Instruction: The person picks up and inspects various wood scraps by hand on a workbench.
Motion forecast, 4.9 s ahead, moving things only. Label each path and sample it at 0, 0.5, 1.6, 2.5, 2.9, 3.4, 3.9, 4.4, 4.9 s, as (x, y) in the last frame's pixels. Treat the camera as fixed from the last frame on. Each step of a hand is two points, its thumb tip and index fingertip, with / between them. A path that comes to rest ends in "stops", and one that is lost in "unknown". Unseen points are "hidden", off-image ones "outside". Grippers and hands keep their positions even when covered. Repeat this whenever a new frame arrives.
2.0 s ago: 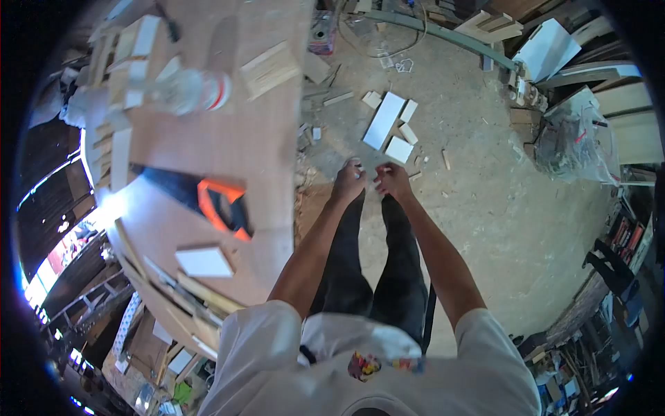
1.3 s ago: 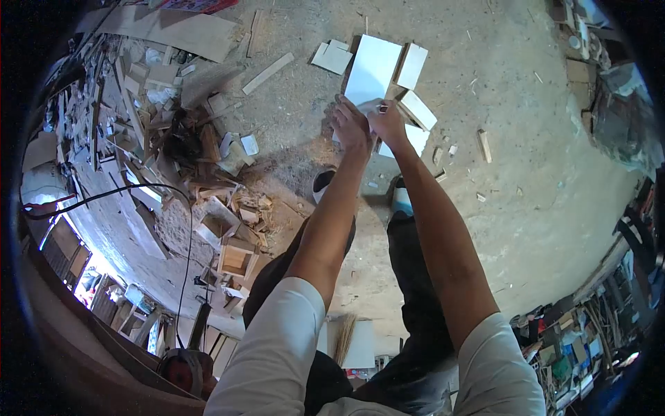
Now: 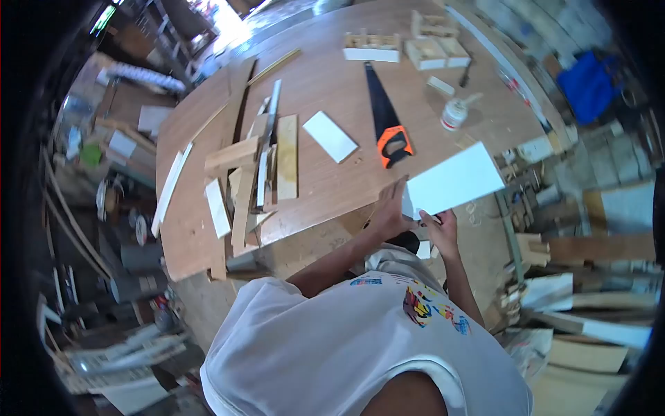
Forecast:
white-faced board, thinner: (454, 181) (292, 126) (235, 174) (237, 180) stops
white-faced board, thicker: (330, 136) (330, 136) (330, 136) (330, 136) (330, 136) (329, 129) (325, 121) (331, 107) (324, 107)
left hand: (417, 222)/(405, 176) (305, 174)/(271, 160) (254, 193)/(231, 196) (304, 173)/(305, 172) (328, 150)/(320, 152) (349, 137)/(316, 143) (327, 122)/(328, 131) (310, 123)/(339, 116) (276, 127)/(307, 121)
right hand: (423, 212)/(430, 201) (298, 167)/(297, 157) (301, 175)/(299, 169) (379, 162)/(384, 144) (387, 161)/(388, 142) (403, 159)/(406, 138) (403, 158)/(404, 138) (361, 85)/(365, 71) (355, 89)/(354, 86)

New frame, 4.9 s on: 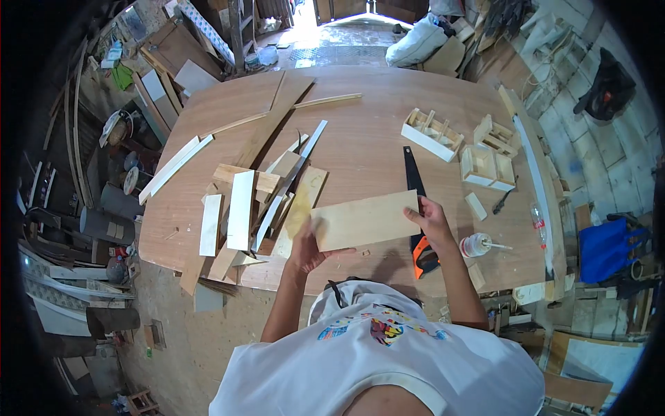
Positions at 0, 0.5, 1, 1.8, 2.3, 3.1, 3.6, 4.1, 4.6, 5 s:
white-faced board, thicker: (366, 220) (379, 219) (388, 222) (369, 226) (361, 219) (368, 228) (389, 221) (371, 210) (369, 216) (369, 209)
left hand: (306, 212)/(339, 214) (345, 229)/(342, 216) (354, 244)/(354, 232) (335, 229)/(331, 217) (330, 218)/(325, 208) (314, 224)/(322, 225) (326, 217)/(330, 217) (338, 144)/(336, 140) (344, 106)/(342, 96) (343, 108)/(345, 108)
right hand: (405, 209)/(404, 201) (424, 219)/(429, 206) (450, 221)/(429, 189) (420, 227)/(412, 199) (403, 221)/(399, 214) (404, 231)/(402, 224) (416, 228)/(415, 224) (396, 210)/(396, 207) (395, 216)/(397, 213) (393, 209)/(396, 208)

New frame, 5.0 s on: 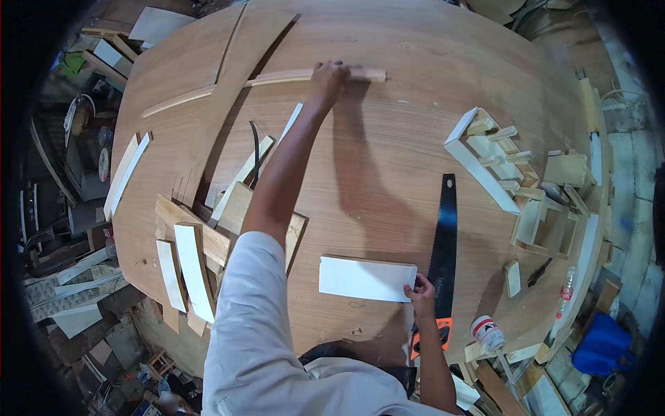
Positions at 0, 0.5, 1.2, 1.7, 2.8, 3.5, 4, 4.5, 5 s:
white-faced board, thicker: (368, 279) (369, 274) (362, 298) (362, 339) (356, 345) (359, 336) stops
long thin wooden stick: (255, 82) (254, 109) (243, 122) stops
yellowish wooden plank: (294, 239) (294, 239) (280, 247) (280, 270) (274, 325) (266, 359) stops
long narrow white strip: (283, 135) (283, 135) (283, 135) (283, 135) (283, 135) (252, 258) (222, 297) (141, 291) (167, 338)
left hand: (340, 77)/(344, 76) (310, 175)/(314, 171) (274, 305)/(260, 293) (289, 324)/(267, 312) (283, 339)/(262, 330) (248, 316)/(239, 312) (218, 335)/(208, 332) (155, 313)/(141, 313) (221, 297)/(194, 291)
right hand: (403, 284)/(408, 275) (405, 279)/(407, 271) (394, 315)/(397, 306) (388, 354)/(393, 345) (385, 359)/(389, 354) (388, 355)/(394, 344) stops

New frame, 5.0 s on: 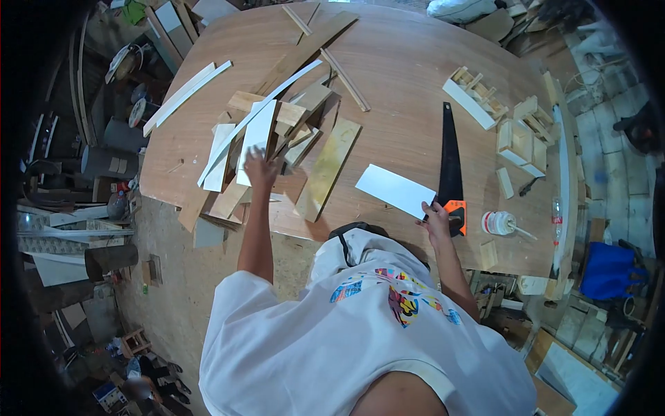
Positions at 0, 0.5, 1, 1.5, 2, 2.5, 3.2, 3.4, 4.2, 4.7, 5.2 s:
white-faced board, thicker: (396, 191) (398, 152) (419, 164) (414, 168) (411, 168) (410, 176) (400, 177) (401, 179) (399, 178) (385, 175) (410, 181)
left hand: (276, 159)/(255, 146) (392, 173)/(385, 133) (384, 193)/(387, 155) (385, 184)/(391, 168) (388, 181)/(386, 161) (395, 191)/(394, 173) (382, 187)/(382, 167) (382, 187)/(381, 170) (382, 183)/(382, 175) (384, 178)/(369, 162) (414, 201)/(399, 148)
right hand: (424, 202)/(424, 200) (458, 174)/(446, 173) (481, 207)/(494, 155) (475, 196)/(478, 160) (472, 199)/(472, 167) (470, 209)/(474, 170) (460, 211)/(462, 171) (460, 211)/(462, 173) (455, 212)/(457, 176) (434, 210)/(430, 186) (416, 229)/(421, 177)

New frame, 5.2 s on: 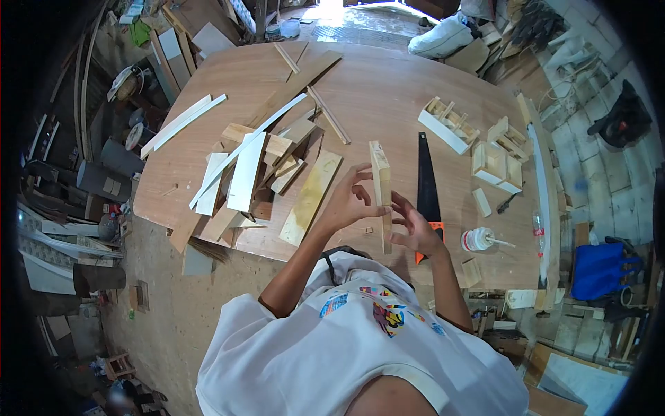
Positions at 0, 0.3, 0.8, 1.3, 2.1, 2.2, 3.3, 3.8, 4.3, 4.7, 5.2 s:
white-faced board, thinner: (245, 173) (245, 173) (245, 173) (245, 173) (248, 162) (250, 159) (392, 180) (390, 187) (377, 180) (341, 179) (304, 181)
white-faced board, thicker: (381, 194) (393, 196) (392, 202) (400, 201) (409, 212) (405, 214) (402, 193) (407, 188) (410, 193) (409, 208) (413, 204)
left hand: (385, 211)/(371, 166) (391, 216)/(388, 170) (393, 214)/(386, 174) (404, 207)/(389, 180) (259, 184)/(232, 176) (261, 185)/(236, 178) (378, 217)/(374, 199) (376, 217)/(375, 197) (367, 200)/(369, 205) (340, 201)/(332, 212) (301, 215)/(280, 202)
right hand: (389, 237)/(392, 192) (385, 239)/(396, 191) (387, 239)/(394, 199) (397, 235)/(395, 204) (397, 244)/(411, 217) (394, 244)/(407, 218) (398, 208)/(400, 189) (401, 203)/(405, 184) (396, 216)/(414, 189) (395, 231)/(414, 200) (399, 225)/(417, 195)

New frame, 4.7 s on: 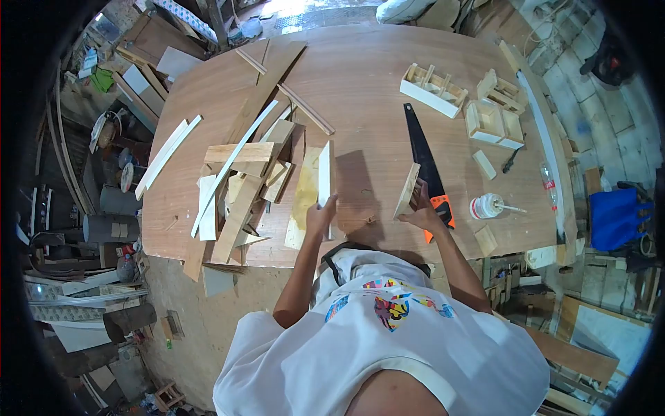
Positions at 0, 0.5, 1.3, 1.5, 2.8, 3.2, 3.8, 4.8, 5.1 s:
white-faced board, thinner: (325, 182) (289, 193) (278, 211) stops
white-faced board, thicker: (407, 190) (411, 185) (414, 193) (411, 193) (409, 192) (404, 192) (404, 207) (396, 213) (396, 213)
brown plywood plank: (248, 192) (248, 192) (248, 192) (247, 193) (296, 190) (311, 193) (312, 199) (309, 206) (310, 205)
left hand: (335, 198)/(330, 210) (300, 220)/(276, 212) (272, 218)/(256, 213) (256, 216)/(242, 210) (286, 236)/(268, 227) (302, 239)/(282, 227) (306, 241)/(287, 227) (308, 243)/(296, 233) (307, 243)/(296, 233)
right hand: (397, 217)/(411, 181) (401, 209)/(414, 175) (403, 217)/(416, 190) (401, 217)/(415, 186) (399, 215)/(414, 182) (397, 214)/(412, 182) (400, 213)/(412, 209) (385, 228)/(414, 204) (386, 228)/(414, 202)

